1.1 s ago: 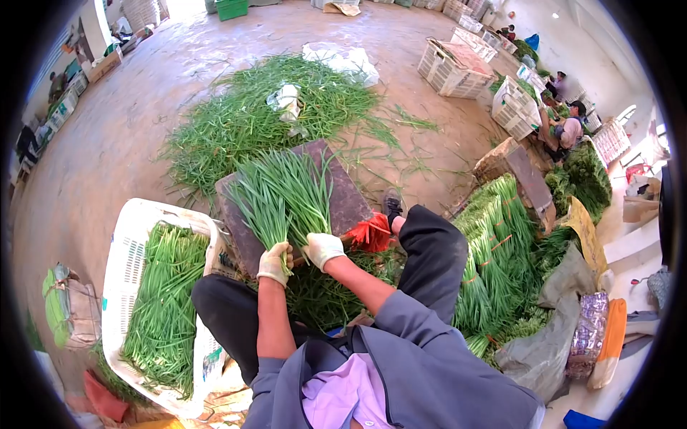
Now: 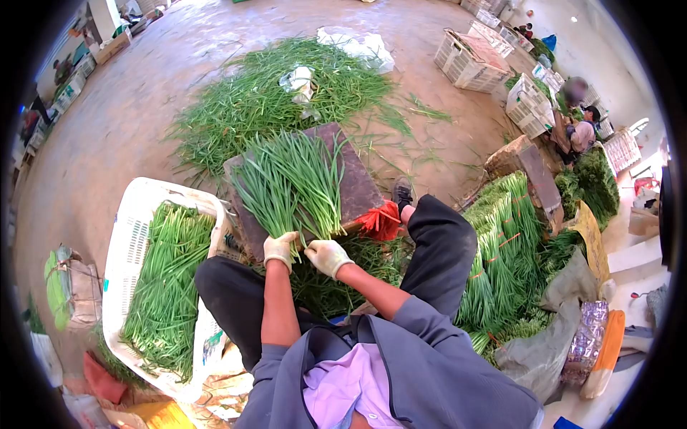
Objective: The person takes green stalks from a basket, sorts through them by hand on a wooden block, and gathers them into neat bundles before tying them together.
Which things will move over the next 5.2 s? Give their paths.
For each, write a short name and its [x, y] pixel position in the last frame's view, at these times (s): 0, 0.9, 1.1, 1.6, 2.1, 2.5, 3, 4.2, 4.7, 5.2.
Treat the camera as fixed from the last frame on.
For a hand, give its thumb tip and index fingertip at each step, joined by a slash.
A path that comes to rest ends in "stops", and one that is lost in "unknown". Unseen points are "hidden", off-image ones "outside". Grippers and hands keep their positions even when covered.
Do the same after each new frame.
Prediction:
bunch of green stalks: [288, 187] [287, 186] [285, 186] [287, 189] [289, 180] [301, 180] [308, 174] [296, 177] stops
left hand: [293, 231]/[291, 230] [295, 223]/[289, 217] [296, 224]/[290, 219] [295, 225]/[287, 219] [303, 223]/[297, 214] [304, 229]/[289, 228] [321, 205]/[314, 193] [321, 207]/[309, 193] [331, 205]/[310, 193] [316, 203]/[309, 190]
right hand: [306, 250]/[313, 251] [338, 205]/[350, 188] [321, 219]/[333, 195] [349, 208]/[354, 193] [330, 190]/[329, 182] [339, 195]/[339, 191] [336, 208]/[336, 206] [328, 207]/[330, 200] [344, 208]/[342, 208] [344, 243]/[346, 241]

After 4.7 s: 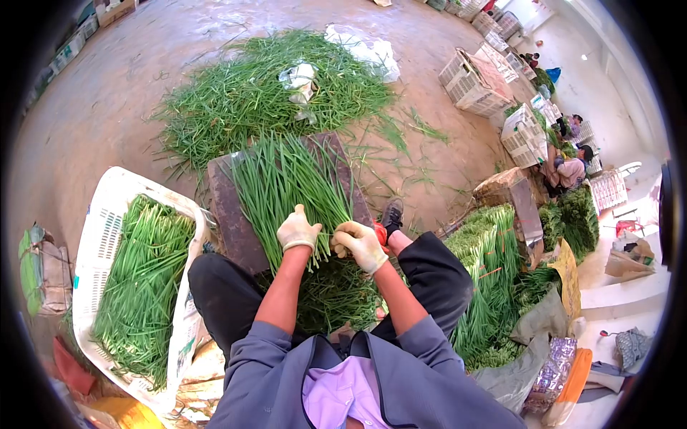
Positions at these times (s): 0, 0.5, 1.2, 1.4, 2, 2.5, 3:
bunch of green stalks: [290, 195] [292, 196] [287, 197] [287, 198] [289, 200] [288, 201] [301, 207]
left hand: [320, 227]/[299, 209] [305, 223]/[299, 207] [288, 225]/[286, 218] [290, 226]/[287, 218] [291, 225]/[294, 219] [284, 222]/[284, 215] [344, 263]/[342, 279]
right hand: [337, 236]/[335, 235] [331, 269]/[333, 266] [311, 245]/[315, 243] [326, 263]/[329, 260] [307, 247]/[313, 243] [350, 256]/[346, 254] [363, 276]/[356, 268]

